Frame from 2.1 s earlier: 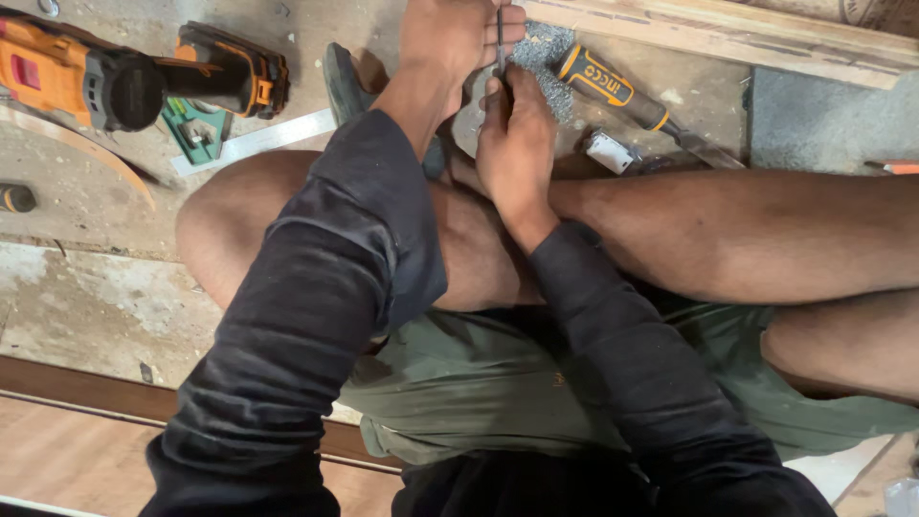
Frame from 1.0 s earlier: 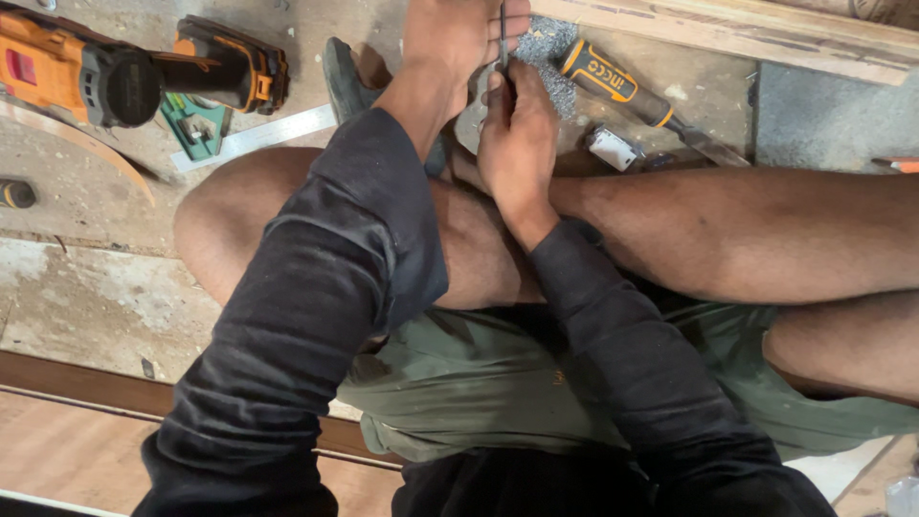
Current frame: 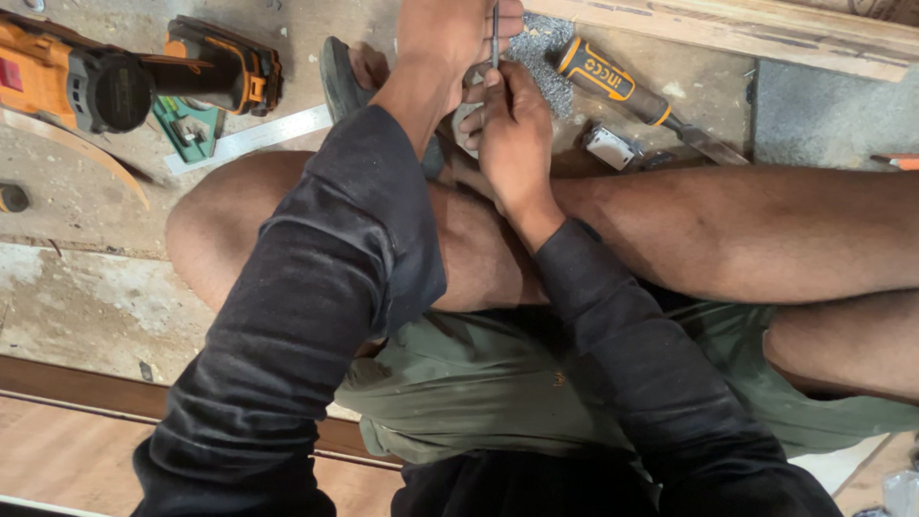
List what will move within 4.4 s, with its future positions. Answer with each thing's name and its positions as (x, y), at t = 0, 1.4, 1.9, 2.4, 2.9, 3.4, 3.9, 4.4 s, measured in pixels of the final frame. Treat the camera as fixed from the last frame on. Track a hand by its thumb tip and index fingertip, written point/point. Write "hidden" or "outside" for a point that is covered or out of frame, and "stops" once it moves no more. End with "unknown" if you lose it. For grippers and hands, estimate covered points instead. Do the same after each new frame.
small screwdriver with pale handle: (495, 57) (500, 57) (504, 56) (494, 97) (504, 60) (498, 74) (480, 102) (482, 82)
left hand: outside/(511, 6) outside/(514, 17) outside/(511, 14) outside/(505, 11) outside/(517, 5) outside outside outside
right hand: (492, 71)/(473, 80) (496, 67)/(480, 70) (503, 62)/(486, 72) (500, 64)/(489, 73) (491, 66)/(481, 65) (485, 77)/(496, 75) (480, 78)/(462, 82) (478, 95)/(489, 81)

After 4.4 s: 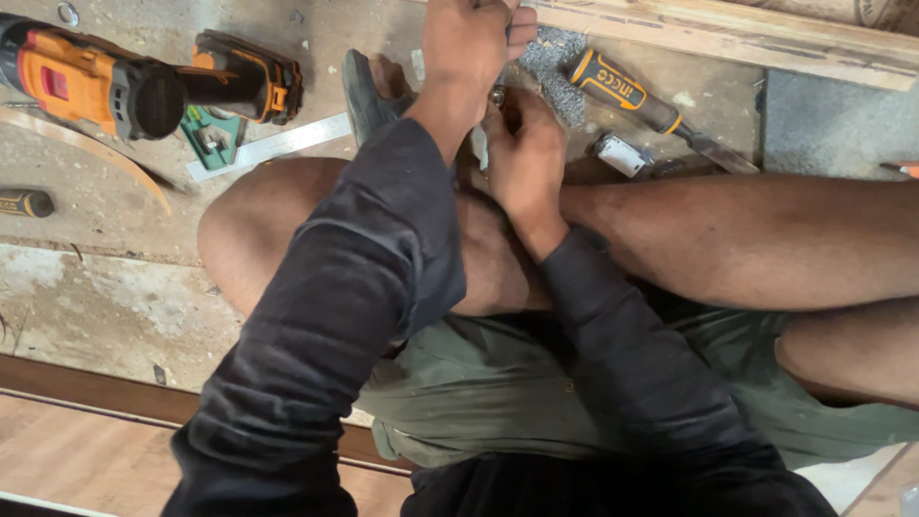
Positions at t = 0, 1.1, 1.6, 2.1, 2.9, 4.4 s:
small screwdriver with pale handle: (495, 98) (506, 90) stops
left hand: outside outside/(520, 8) outside/(521, 15) outside/(519, 5) stops
right hand: (492, 109)/(503, 96) (490, 100)/(494, 104) (494, 87)/(492, 92) (487, 93)/(500, 99) (485, 88)/(495, 79) (489, 92)/(501, 82)

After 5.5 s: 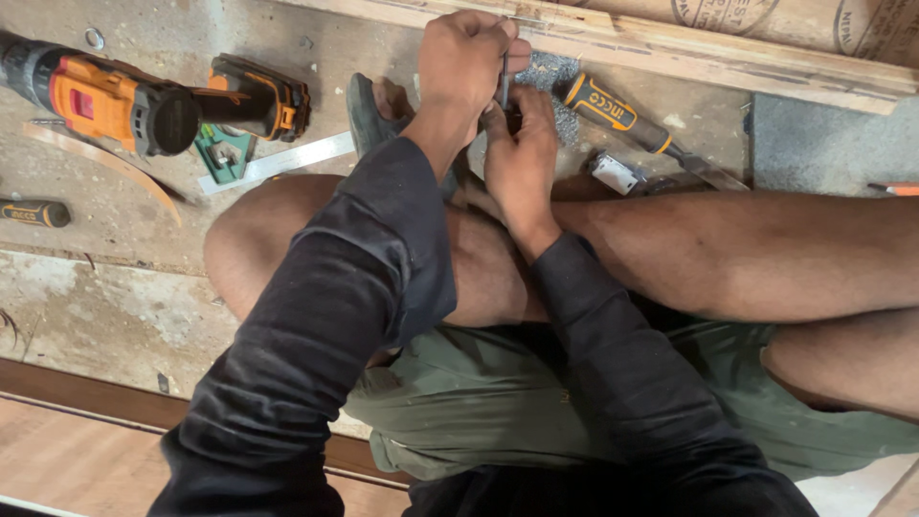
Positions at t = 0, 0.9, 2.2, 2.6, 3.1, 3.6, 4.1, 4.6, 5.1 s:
small screwdriver with pale handle: (504, 105) (507, 103) (508, 98) (512, 101) (508, 107) (686, 135) hidden hidden hidden
left hand: (505, 24)/(513, 30) (509, 17)/(513, 33) (504, 16)/(515, 33) (512, 23)/(518, 33) (508, 21)/(516, 30) (496, 29)/(514, 31) outside/(455, 8) (424, 25)/(434, 26) (477, 5)/(506, 13)
right hand: (489, 109)/(504, 96) (490, 107)/(503, 93) (492, 99)/(502, 95) (499, 96)/(502, 104) (495, 109)/(508, 110) (696, 162)/(722, 161) outside outside outside

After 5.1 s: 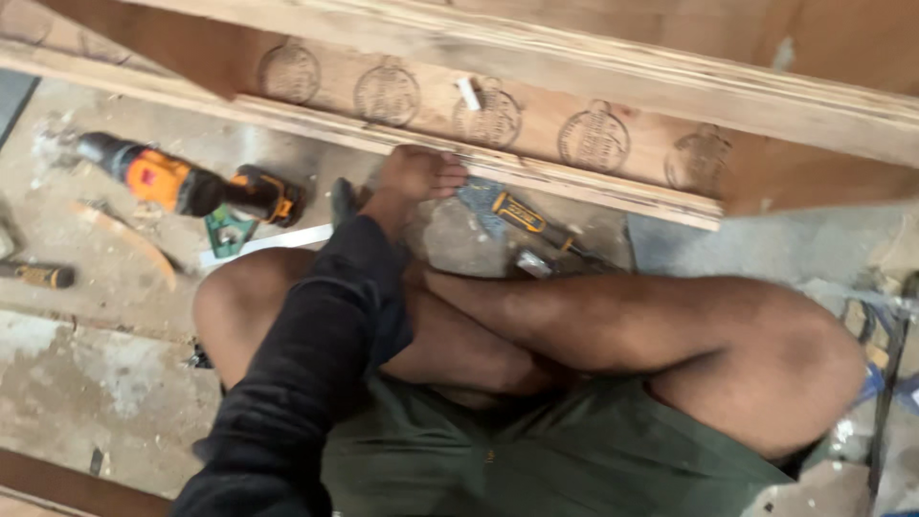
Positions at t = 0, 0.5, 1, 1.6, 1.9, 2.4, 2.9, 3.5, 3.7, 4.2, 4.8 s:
hammer with long wooden handle: outside (907, 430) (611, 261) (563, 218) (562, 222) (559, 217) (560, 222) (560, 226) (562, 228) (559, 229) (566, 214)
left hand: (436, 151)/(455, 158) (446, 161)/(457, 166) (438, 153)/(460, 164) (428, 145)/(453, 166) (428, 142)/(451, 164) (428, 140)/(444, 162) (428, 138)/(438, 156) (452, 149)/(457, 160) stops
right hand: (803, 251)/(784, 248) (749, 407)/(767, 360) (536, 268)/(534, 231) (478, 222)/(480, 186) (479, 225)/(479, 186) (479, 216)/(480, 179) (480, 222)/(482, 182) (482, 225)/(483, 190) (482, 228)/(484, 196) (483, 228)/(484, 195) (489, 216)/(489, 180)

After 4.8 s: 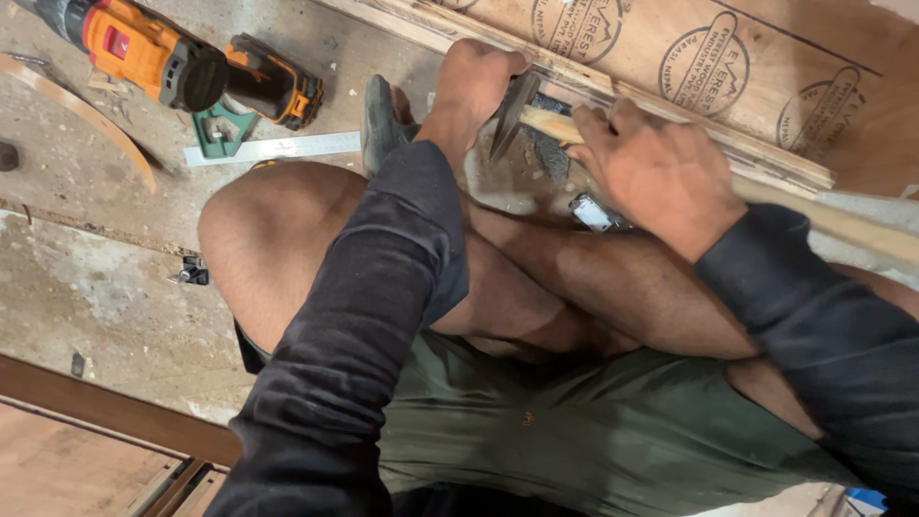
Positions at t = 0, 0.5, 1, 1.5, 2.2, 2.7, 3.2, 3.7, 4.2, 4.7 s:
hammer with long wooden handle: (704, 178) (702, 168) (702, 167) (706, 171) (693, 172) (687, 171) (687, 175) (684, 122) stops
left hand: (524, 55)/(517, 64) (522, 53)/(518, 71) (522, 59)/(519, 67) (523, 64)/(516, 68) (519, 68)/(527, 76) (513, 63)/(524, 62) (518, 51)/(531, 70) (523, 67)/(524, 72) (509, 53)/(526, 69) (505, 66)/(525, 82)
right hand: (576, 158)/(584, 106) (578, 152)/(586, 105) (584, 154)/(589, 107) (584, 157)/(588, 113) (576, 163)/(576, 116) (584, 166)/(597, 125) (600, 180)/(581, 136) (617, 142)/(573, 108) (623, 134)/(578, 104) (611, 123)/(600, 104)

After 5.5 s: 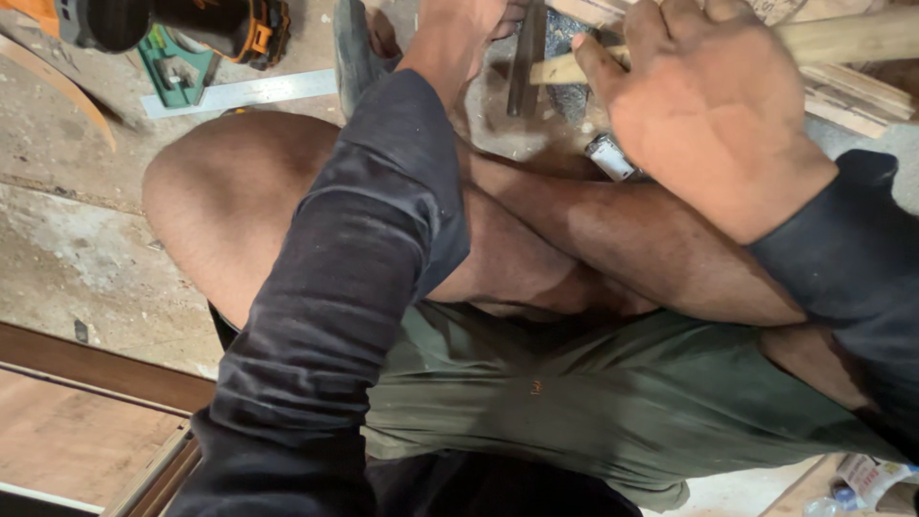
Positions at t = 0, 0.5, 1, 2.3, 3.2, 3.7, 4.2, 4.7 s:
hammer with long wooden handle: (718, 52) (711, 79) (679, 81) (668, 129) (752, 169) (741, 169) stops
right hand: (620, 68)/(591, 27) (571, 88)/(592, 71) (569, 98)/(564, 69) (579, 137)/(554, 100) (637, 157)/(612, 118) (623, 159)/(606, 124) stops

